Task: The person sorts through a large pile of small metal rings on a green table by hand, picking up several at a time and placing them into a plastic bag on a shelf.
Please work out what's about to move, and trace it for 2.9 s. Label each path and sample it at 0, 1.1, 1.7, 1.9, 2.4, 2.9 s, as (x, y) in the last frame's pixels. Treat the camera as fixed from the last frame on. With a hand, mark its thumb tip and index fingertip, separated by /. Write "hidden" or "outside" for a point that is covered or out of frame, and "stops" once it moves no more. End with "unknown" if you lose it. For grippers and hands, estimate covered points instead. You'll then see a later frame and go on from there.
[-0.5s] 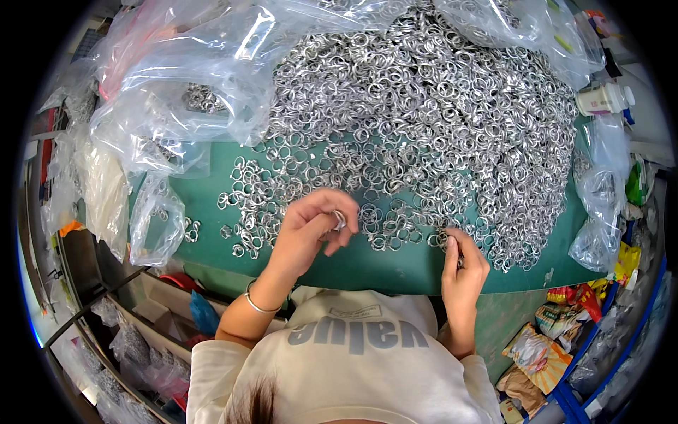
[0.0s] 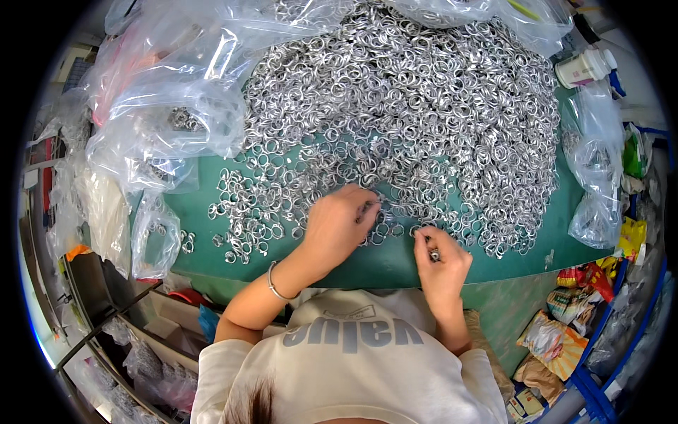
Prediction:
small bunch of silver rings: (434, 253) (472, 257) (441, 251) (441, 246) (442, 231) (430, 236)
left hand: (371, 207)/(370, 198) (401, 233)/(403, 221) (375, 202)/(394, 180) (379, 188)/(392, 156) (365, 202)/(374, 180) (358, 207)/(361, 197)
right hand: (421, 233)/(424, 230) (453, 236)/(461, 226) (423, 236)/(429, 223) (423, 199)/(431, 176) (418, 213)/(427, 192) (407, 218)/(407, 205)

